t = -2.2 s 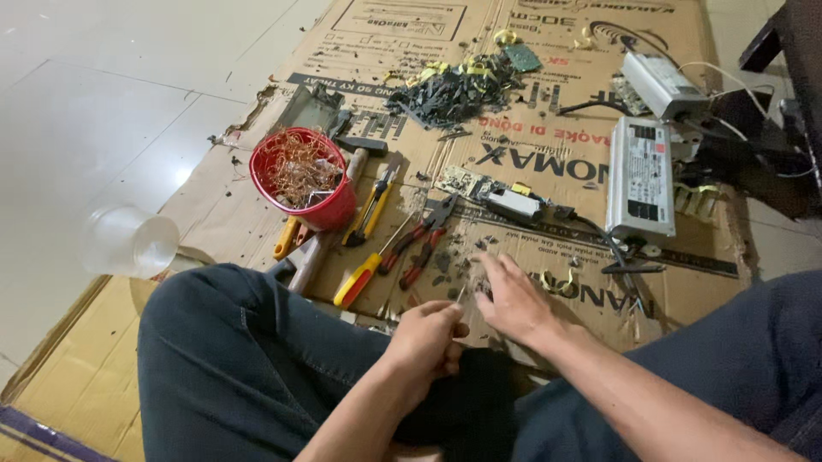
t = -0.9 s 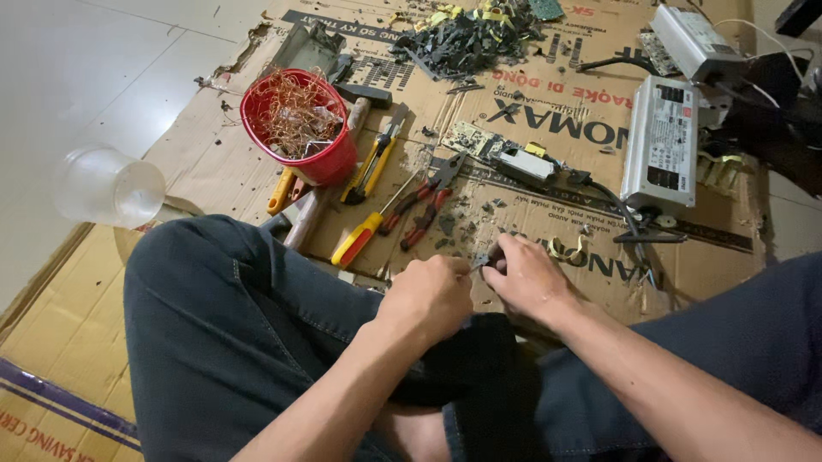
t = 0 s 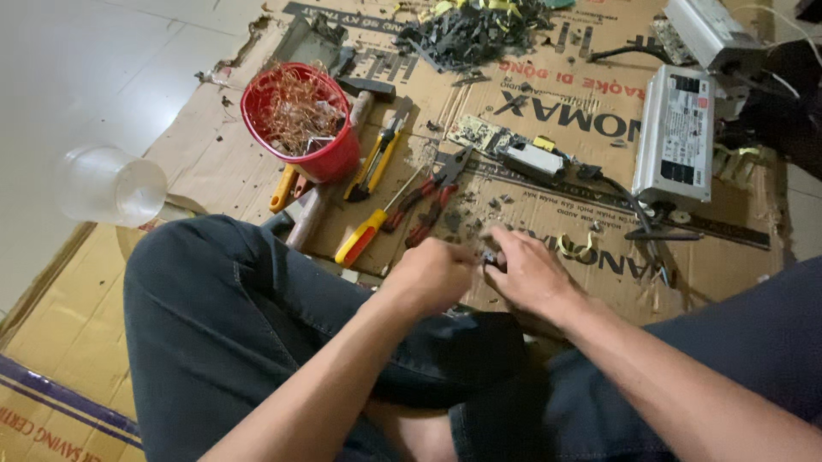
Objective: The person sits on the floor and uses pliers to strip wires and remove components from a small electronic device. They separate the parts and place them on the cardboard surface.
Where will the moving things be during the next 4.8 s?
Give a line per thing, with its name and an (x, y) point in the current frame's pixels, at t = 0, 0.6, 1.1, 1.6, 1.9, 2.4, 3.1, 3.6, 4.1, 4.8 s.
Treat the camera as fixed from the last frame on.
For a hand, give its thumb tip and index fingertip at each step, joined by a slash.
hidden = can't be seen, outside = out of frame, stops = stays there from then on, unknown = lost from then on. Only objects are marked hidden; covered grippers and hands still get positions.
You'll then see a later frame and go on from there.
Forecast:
small dark transformer component: (492, 259) (488, 257) (491, 260) (493, 262) (494, 255) (493, 253) (495, 260) (492, 265) (510, 257) (501, 258)
thin metal-shaft screwdriver: hidden hidden hidden (480, 271) (477, 275) (476, 287) (461, 275) hidden hidden hidden
left hand: (459, 265)/(472, 265) (468, 276)/(472, 282) (497, 246)/(476, 271) (468, 280)/(475, 295) (467, 294)/(471, 304) (470, 298)/(478, 291) (450, 302)/(450, 298) (466, 281)/(482, 284) (508, 261)/(483, 269) (494, 262)/(495, 273)
right hand: (488, 272)/(488, 246) (486, 269)/(502, 261) (494, 276)/(500, 266) (491, 268)/(504, 256) (494, 265)/(501, 262) (484, 255)/(492, 258) (498, 260)/(498, 259) (496, 268)/(502, 261) (503, 271)/(504, 270) (513, 248)/(500, 259)

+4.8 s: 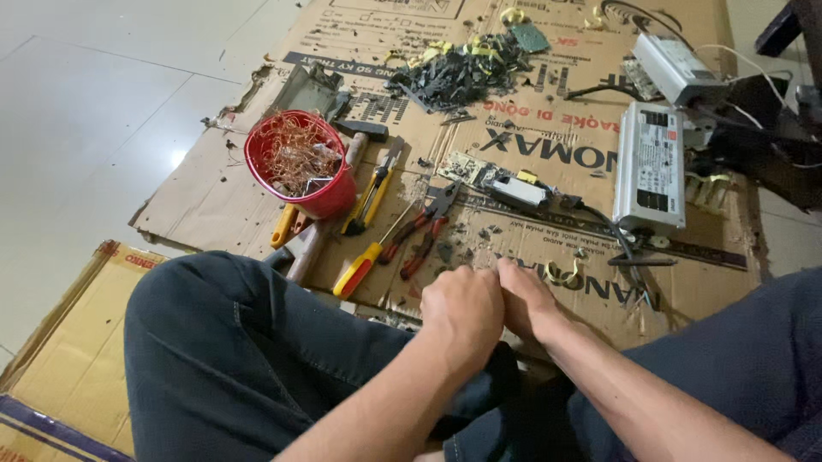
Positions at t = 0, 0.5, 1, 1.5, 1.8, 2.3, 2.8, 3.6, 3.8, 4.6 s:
left hand: (484, 291)/(486, 301) (471, 307)/(473, 321) (476, 319)/(477, 326) (471, 316)/(462, 319) (493, 307)/(472, 320) (468, 324)/(463, 322) (466, 321)/(465, 319) (483, 315)/(469, 333) (478, 314)/(466, 331) (478, 317)/(482, 321)
right hand: (501, 276)/(491, 286) (481, 299)/(487, 293) (487, 294)/(492, 302) (484, 292)/(499, 295) (487, 293)/(494, 298) (493, 299)/(487, 293) (490, 304)/(494, 299) (486, 279)/(479, 288) (483, 290)/(483, 301) (496, 285)/(496, 292)

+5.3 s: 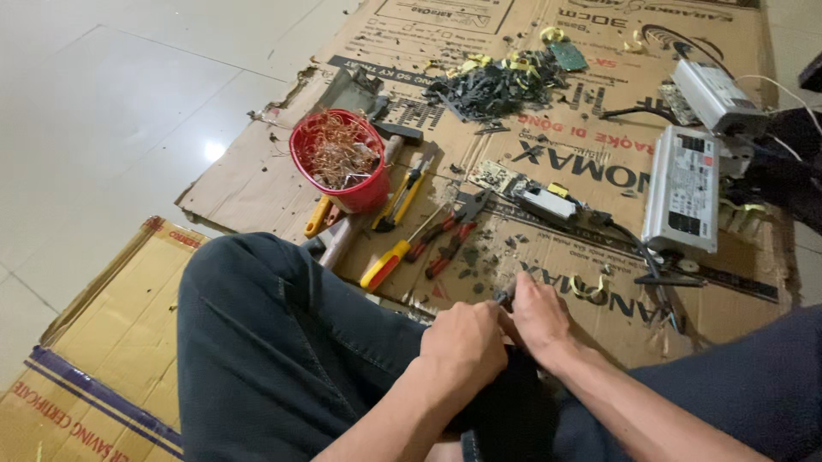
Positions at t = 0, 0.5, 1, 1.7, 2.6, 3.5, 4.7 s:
small dark transformer component: (505, 296) (507, 300) hidden hidden hidden (514, 294) (489, 301)
thin metal-shaft screwdriver: hidden hidden hidden hidden hidden (496, 298) (482, 265)
left hand: (494, 339)/(516, 343) (484, 333)/(480, 331) (507, 304)/(497, 305) (518, 280)/(501, 304) (511, 294)/(494, 311) (483, 301)/(481, 300) (493, 310)/(491, 294)
right hand: (505, 297)/(520, 298) (495, 309)/(519, 297) (505, 302)/(514, 306) (500, 307)/(515, 298) (495, 306)/(512, 311) (501, 304)/(517, 306) (487, 296)/(498, 322)

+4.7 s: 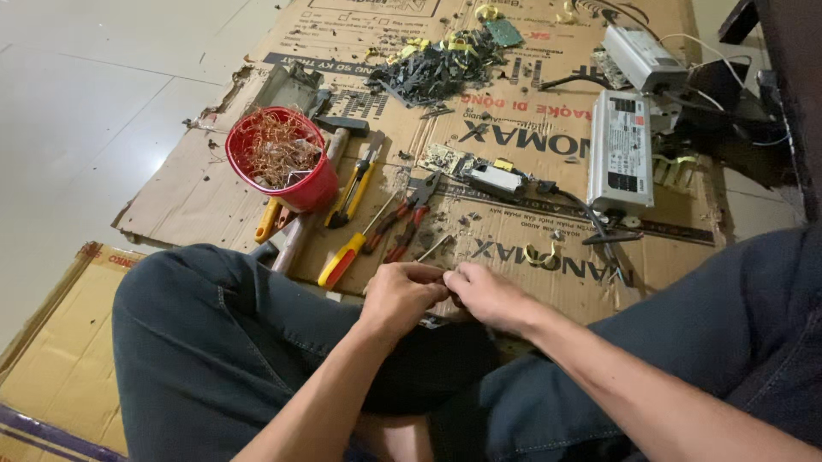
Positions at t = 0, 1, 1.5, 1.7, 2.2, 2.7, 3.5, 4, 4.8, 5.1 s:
left hand: (450, 289)/(447, 274) (453, 281)/(448, 276) (445, 273)/(443, 271) (446, 272)/(446, 267) (438, 271)/(443, 272) (432, 268)/(429, 266) (434, 259)/(436, 268) (442, 264)/(443, 265) stops
right hand: (443, 276)/(458, 300) (455, 275)/(466, 298) (456, 268)/(464, 294) (446, 262)/(447, 291) (449, 257)/(451, 287) (439, 261)/(445, 286) (437, 255)/(446, 283) (447, 257)/(445, 284) (446, 264)/(449, 288) (445, 262)/(443, 282)

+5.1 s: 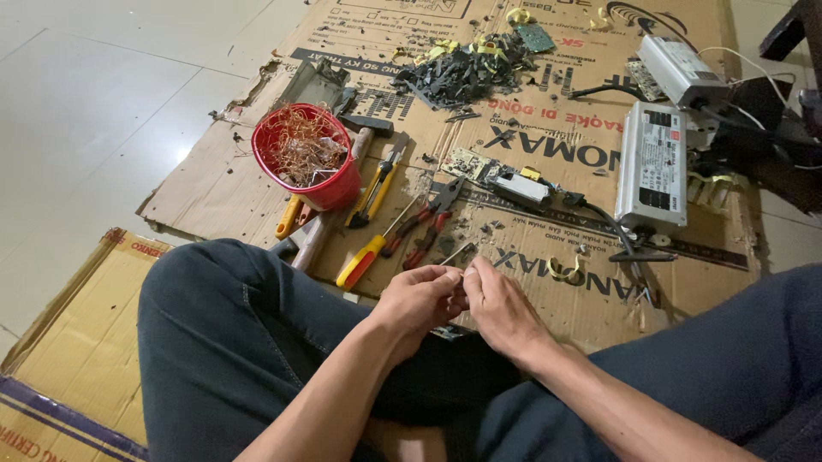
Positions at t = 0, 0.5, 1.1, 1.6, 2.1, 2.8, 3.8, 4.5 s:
small dark transformer component: (462, 278) (468, 274) (458, 276) (463, 280) (467, 282) (476, 288) (472, 285) (460, 283)
left hand: (459, 274)/(462, 274) (461, 266)/(464, 267) (458, 272)/(459, 273) (455, 276)/(460, 276) (462, 269)/(467, 287) (470, 284)/(473, 292) (463, 292)/(464, 278) (457, 274)/(455, 274)
right hand: (470, 270)/(465, 290) (486, 260)/(477, 279) (510, 261)/(494, 266) (469, 275)/(466, 298) (476, 288)/(479, 289) (479, 285)/(474, 297) (481, 277)/(481, 285) (466, 281)/(466, 291)

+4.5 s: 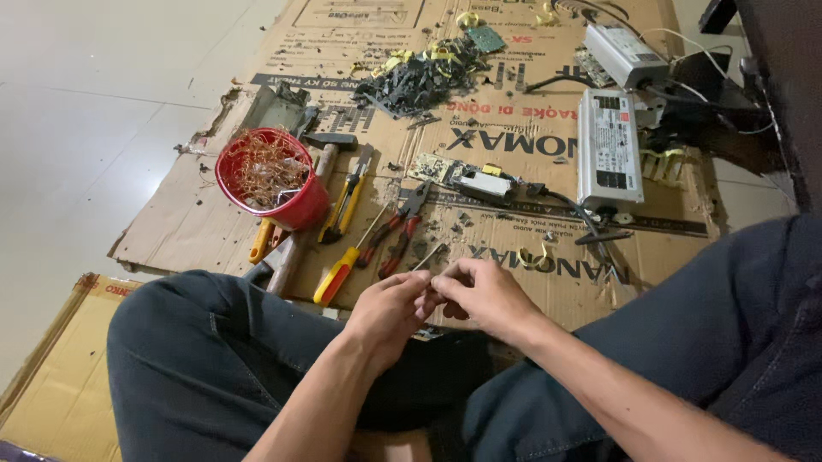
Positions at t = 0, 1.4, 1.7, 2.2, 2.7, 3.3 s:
small dark transformer component: (432, 285) (439, 284) (464, 270) (463, 274) stops
thin metal-shaft screwdriver: (428, 257) (428, 257) (428, 257) (417, 264) (434, 290) (439, 289)
left hand: (428, 276)/(429, 277) (436, 283)/(436, 282) (416, 281)/(414, 280) (396, 297)/(394, 285) (407, 305)/(403, 312) (427, 304)/(437, 311)
right hand: (434, 283)/(437, 293) (442, 284)/(439, 284) (455, 279)/(456, 276) (451, 285)/(458, 278) (455, 294)/(458, 283) (458, 293)/(458, 283)

